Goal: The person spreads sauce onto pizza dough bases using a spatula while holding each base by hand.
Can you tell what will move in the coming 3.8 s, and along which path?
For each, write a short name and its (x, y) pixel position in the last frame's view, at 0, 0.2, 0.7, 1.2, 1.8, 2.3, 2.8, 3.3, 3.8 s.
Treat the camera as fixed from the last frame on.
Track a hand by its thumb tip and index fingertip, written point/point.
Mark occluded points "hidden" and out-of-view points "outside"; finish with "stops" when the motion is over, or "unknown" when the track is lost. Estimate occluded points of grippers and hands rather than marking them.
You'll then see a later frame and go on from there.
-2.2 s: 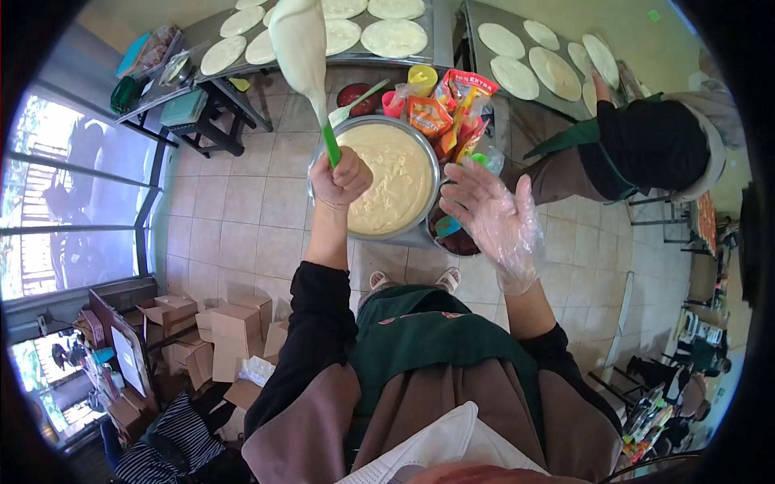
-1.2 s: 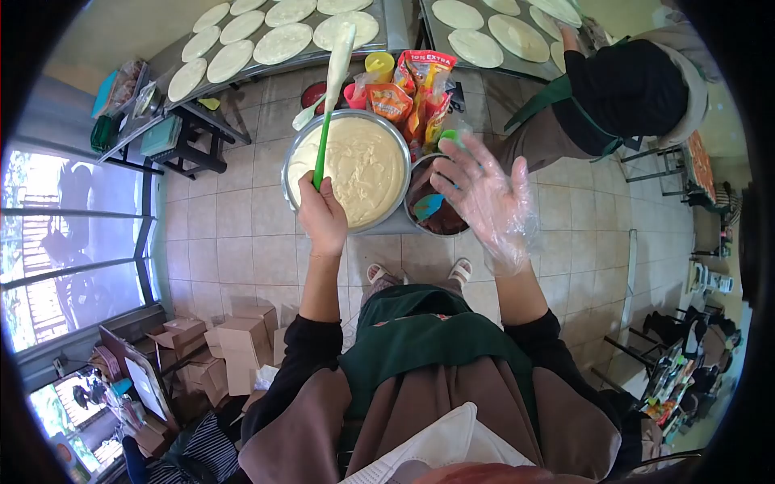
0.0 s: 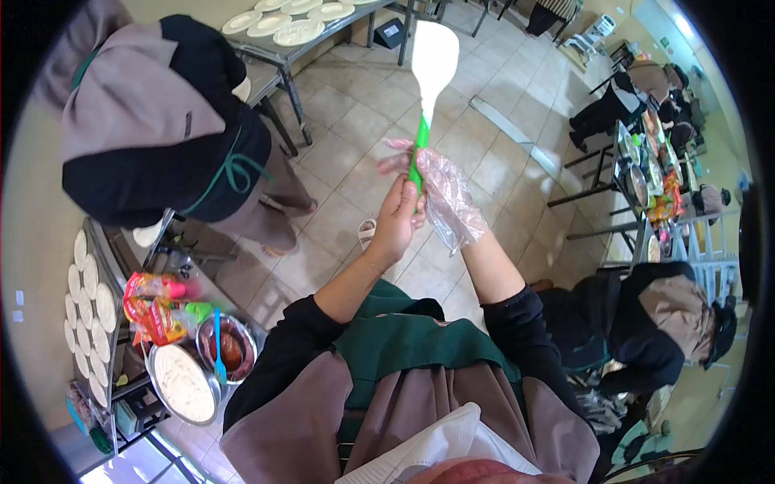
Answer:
green spatula: (427, 106) (440, 42) outside outside outside outside outside outside outside
left hand: (410, 180)/(424, 184) (426, 95)/(438, 98) (441, 12)/(442, 18) (399, 7)/(405, 12) outside outside outside stops
right hand: (421, 146)/(390, 146) (432, 68)/(407, 76) outside outside outside outside outside outside outside

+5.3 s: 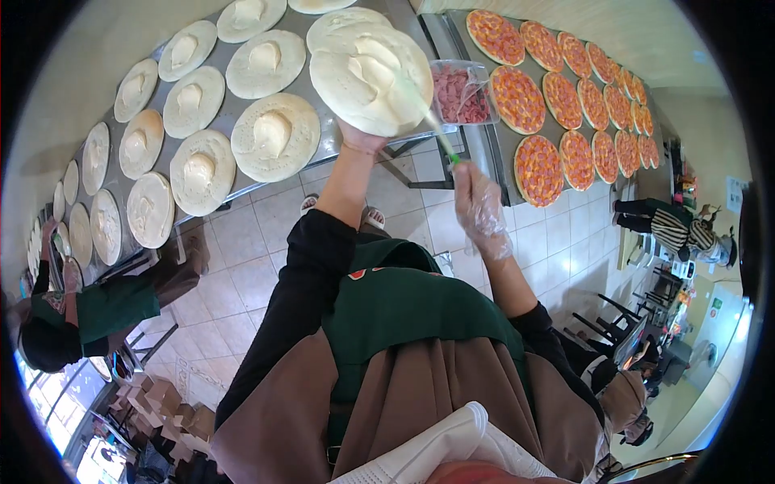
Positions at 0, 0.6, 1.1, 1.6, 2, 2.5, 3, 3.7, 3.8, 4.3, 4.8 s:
green spatula: (432, 121) (397, 123) (391, 135) (407, 104) (404, 117) (387, 149) (373, 149) (442, 82) (408, 101) (381, 104) (382, 113)
round pizza dough base: (371, 80) (365, 70) (361, 73) (377, 74) (374, 79) (361, 80) (357, 78) (377, 79) (383, 79) (386, 92) (391, 105)
left hand: (335, 80)/(368, 58) (314, 76)/(352, 46) (310, 87)/(353, 52) (321, 79)/(358, 50) (316, 81)/(349, 51) (313, 75)/(352, 49) (318, 81)/(353, 50) (322, 79)/(359, 50) (331, 77)/(364, 52) (337, 85)/(364, 62) (353, 89)/(378, 70)
right hand: (454, 170)/(454, 174) (437, 168)/(439, 170) (433, 171)/(433, 172) (440, 155)/(445, 160) (435, 169)/(437, 169) (432, 192)/(434, 190) (423, 196)/(419, 193) (462, 139)/(461, 138) (434, 151)/(436, 148) (432, 147)/(435, 144) (434, 156)/(438, 151)

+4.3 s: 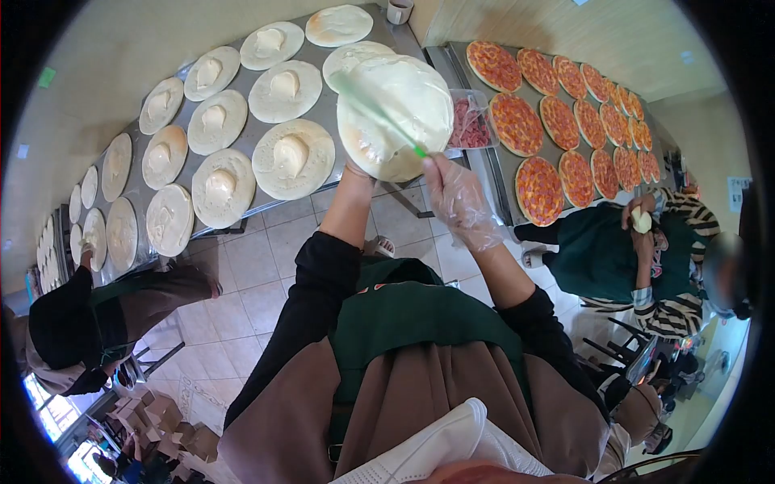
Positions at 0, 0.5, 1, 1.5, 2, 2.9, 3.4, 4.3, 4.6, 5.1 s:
green spatula: (390, 123) (391, 131) (416, 124) (406, 139) (403, 94) (410, 101) (404, 60) (428, 103) (471, 90) (414, 159)
round pizza dough base: (395, 117) (400, 129) (385, 129) (346, 116) (332, 100) (315, 78) (338, 73) (360, 66) (351, 68) (338, 77)
left hand: (352, 109)/(375, 90) (366, 112)/(387, 96) (342, 113)/(368, 94) (305, 116)/(335, 86) (303, 109)/(331, 61) (271, 96)/(301, 45) (315, 73)/(346, 37) (303, 68)/(337, 29) (291, 76)/(329, 39) (284, 87)/(317, 53)
right hand: (434, 160)/(437, 158) (436, 167)/(439, 164) (450, 167)/(455, 168) (441, 182)/(441, 183) (418, 147)/(422, 135) (422, 159)/(430, 140) (421, 133)/(405, 146) (439, 157)/(420, 168) (489, 146)/(473, 152) (462, 196)/(460, 184)

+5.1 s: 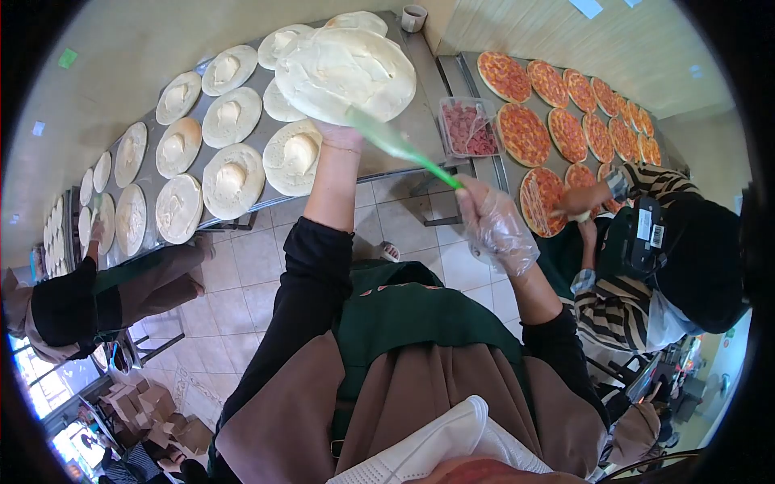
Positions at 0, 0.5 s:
green spatula: (414, 156) (427, 146)

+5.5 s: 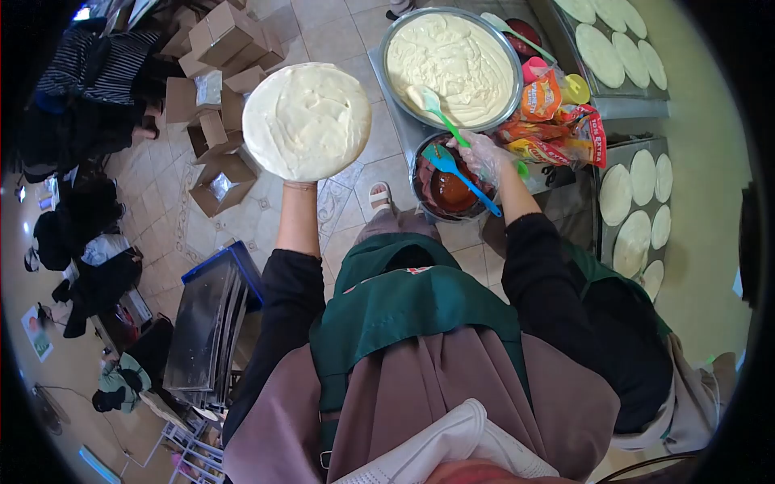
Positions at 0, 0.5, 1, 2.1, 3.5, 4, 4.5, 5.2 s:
green spatula: (443, 119) (495, 109) (469, 130) (475, 130) (493, 104) (457, 111) (514, 104) (501, 116)
round pizza dough base: hidden hidden (454, 71) hidden hidden hidden (458, 92) (459, 100)
right hand: (460, 132)/(454, 145) (507, 143)/(491, 154) (501, 187)/(500, 175) (530, 174)/(531, 164) (535, 167)/(531, 155) (520, 170)/(515, 157) (525, 161)/(504, 165) (544, 187)/(541, 176)

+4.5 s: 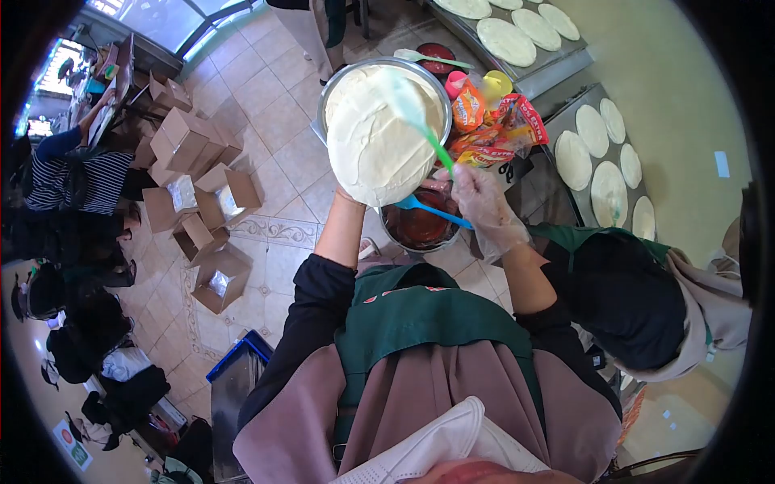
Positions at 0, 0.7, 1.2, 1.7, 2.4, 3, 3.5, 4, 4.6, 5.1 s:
green spatula: (426, 131) (410, 149) (427, 146) (453, 164) (441, 164) (436, 167) (460, 126) (420, 120) (469, 112) (438, 181)
round pizza dough base: (381, 140) (385, 146) (381, 153) hidden hidden (320, 136) hidden hidden (365, 104) (352, 87)
right hand: (452, 173)/(438, 183) (465, 188)/(462, 180) (466, 194)/(457, 196) (476, 205)/(451, 221) (491, 204)/(493, 204) (487, 209)/(491, 208) (508, 174)/(504, 164) (471, 167)/(465, 153) (507, 162)/(503, 151) (485, 204)/(480, 189)

